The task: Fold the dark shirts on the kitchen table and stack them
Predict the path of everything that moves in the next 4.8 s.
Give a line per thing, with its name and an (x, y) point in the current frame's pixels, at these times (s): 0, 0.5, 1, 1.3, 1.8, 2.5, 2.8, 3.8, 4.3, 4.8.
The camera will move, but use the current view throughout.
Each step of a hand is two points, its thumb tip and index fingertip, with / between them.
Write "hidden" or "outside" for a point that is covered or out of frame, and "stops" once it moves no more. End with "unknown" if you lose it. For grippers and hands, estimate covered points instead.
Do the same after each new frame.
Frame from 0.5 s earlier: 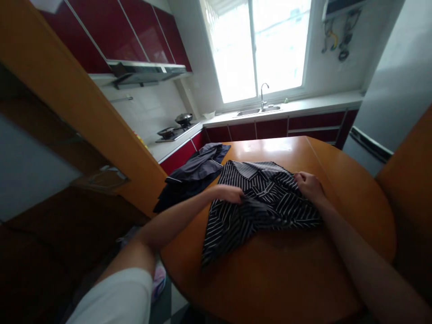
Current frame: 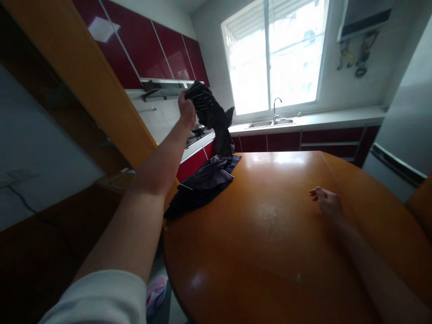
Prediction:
right hand: (315, 188)/(310, 194) (297, 201)/(296, 205) (293, 203)/(294, 210) (293, 203)/(293, 209) (285, 205)/(287, 198) (271, 208)/(271, 198) (278, 206)/(280, 198) (281, 207)/(282, 199) unknown

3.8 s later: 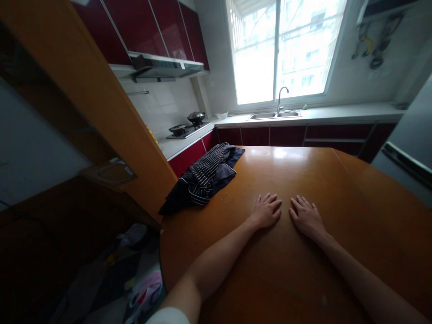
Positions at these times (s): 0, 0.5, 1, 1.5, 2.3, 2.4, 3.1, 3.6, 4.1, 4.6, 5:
black shirt with white stripes: (207, 170) (207, 170) (207, 170) (207, 170) (209, 167) (209, 167) (237, 181) (241, 179) (245, 181) stops
left hand: (282, 212)/(283, 202) (282, 212)/(283, 202) (270, 200)/(273, 199) (271, 203)/(274, 203) (210, 186)/(211, 181) (210, 186)/(212, 180) (276, 207)/(283, 202) (254, 192)/(258, 188) (266, 198)/(268, 200) (265, 194)/(268, 193) (260, 189)/(264, 189)

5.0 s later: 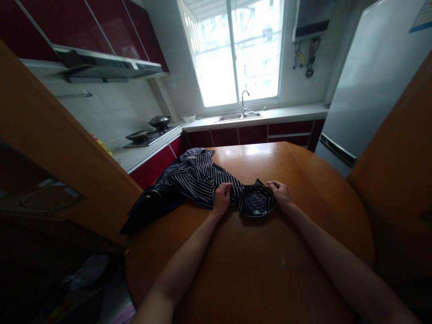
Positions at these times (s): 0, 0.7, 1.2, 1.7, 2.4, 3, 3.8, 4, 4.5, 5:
black shirt with white stripes: (211, 182) (212, 182) (216, 184) (224, 186) (241, 181) (225, 181) (201, 202) (204, 199) (231, 199) (240, 197)
left hand: (229, 186)/(234, 186) (239, 192)/(240, 184) (255, 231)/(260, 198) (220, 186)/(220, 182) (231, 184)/(234, 185) (183, 163)/(188, 161) (241, 197)/(245, 193) (229, 195)/(233, 190) (220, 198)/(221, 196) (211, 191)/(212, 194)
right hand: (268, 182)/(266, 184) (257, 195)/(258, 198) (264, 190)/(263, 194) (271, 189)/(269, 192) (298, 179)/(295, 181) (270, 192)/(263, 194) (248, 207)/(244, 198) (254, 200)/(249, 197) (279, 184)/(275, 184) unknown

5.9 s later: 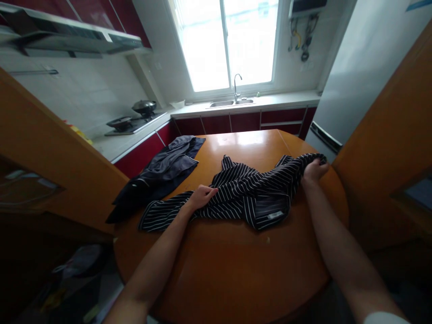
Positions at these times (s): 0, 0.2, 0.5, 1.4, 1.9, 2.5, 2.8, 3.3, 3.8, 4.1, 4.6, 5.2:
black shirt with white stripes: (240, 189) (237, 192) (235, 201) (241, 175) (242, 181) (242, 178) (240, 186) (243, 197) (242, 211) (240, 210) (240, 200) (242, 193)
left hand: (217, 190)/(205, 197) (220, 193)/(206, 198) (217, 194)/(213, 204) (227, 135)/(223, 127) (227, 207)/(234, 194) (198, 192)/(204, 191) (205, 227)/(214, 211) (223, 246)/(233, 243) (212, 168)/(212, 166) (216, 157)/(213, 154) (220, 146)/(219, 145) (225, 152)/(223, 147)
right hand: (318, 160)/(318, 156) (312, 161)/(316, 157) (305, 165)/(305, 163) (260, 145)/(261, 139) (280, 179)/(275, 175) (295, 207)/(293, 211) (286, 235)/(276, 231) (294, 260)/(287, 257) (273, 167)/(270, 167) (263, 160)/(262, 160) (254, 151)/(257, 152) (265, 149)/(266, 147)

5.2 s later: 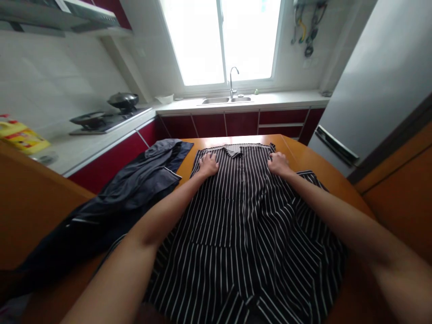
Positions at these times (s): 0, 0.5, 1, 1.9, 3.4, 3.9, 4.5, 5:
black shirt with white stripes: (240, 221) (238, 222) (238, 222) (241, 218) (251, 241) (241, 244) (241, 235) (243, 251)
left hand: (218, 163)/(216, 155) (219, 181)/(219, 172) (220, 181)/(220, 173) (213, 179)/(216, 173) (150, 241)/(154, 235) (141, 254)/(145, 239) (219, 224)/(218, 208) (225, 234)/(229, 215)
right hand: (269, 161)/(269, 158) (228, 176)/(227, 169) (245, 154)/(249, 149) (333, 186)/(329, 178) (332, 271)/(322, 266) (336, 248)/(325, 239) (363, 246)/(359, 237) (262, 225)/(263, 207)

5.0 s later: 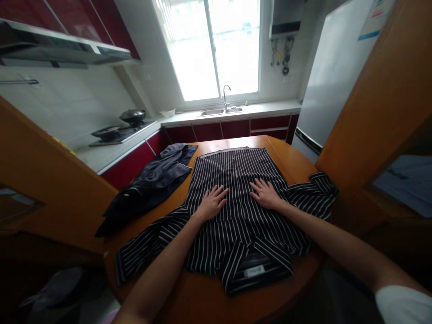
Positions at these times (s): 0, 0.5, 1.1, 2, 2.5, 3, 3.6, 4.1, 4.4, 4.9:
black shirt with white stripes: (236, 205) (236, 205) (236, 205) (235, 204) (232, 205) (232, 197) (235, 195) (235, 194) (233, 195) (233, 197)
left hand: (225, 199)/(228, 189) (229, 193)/(230, 184) (220, 168)/(214, 164) (197, 176)/(193, 178) (194, 177)/(195, 176) (192, 176)/(196, 177) (193, 176)/(197, 176) (192, 176)/(195, 175) (193, 177)/(194, 174) (225, 176)/(225, 168)
right hand: (251, 192)/(251, 183) (253, 181)/(252, 177) (242, 182)/(243, 175) (242, 182)/(243, 176) (241, 164)/(240, 164) (235, 150)/(235, 148) (236, 147)/(238, 146) (211, 164)/(213, 160) (213, 162)/(214, 157) (228, 174)/(226, 168)

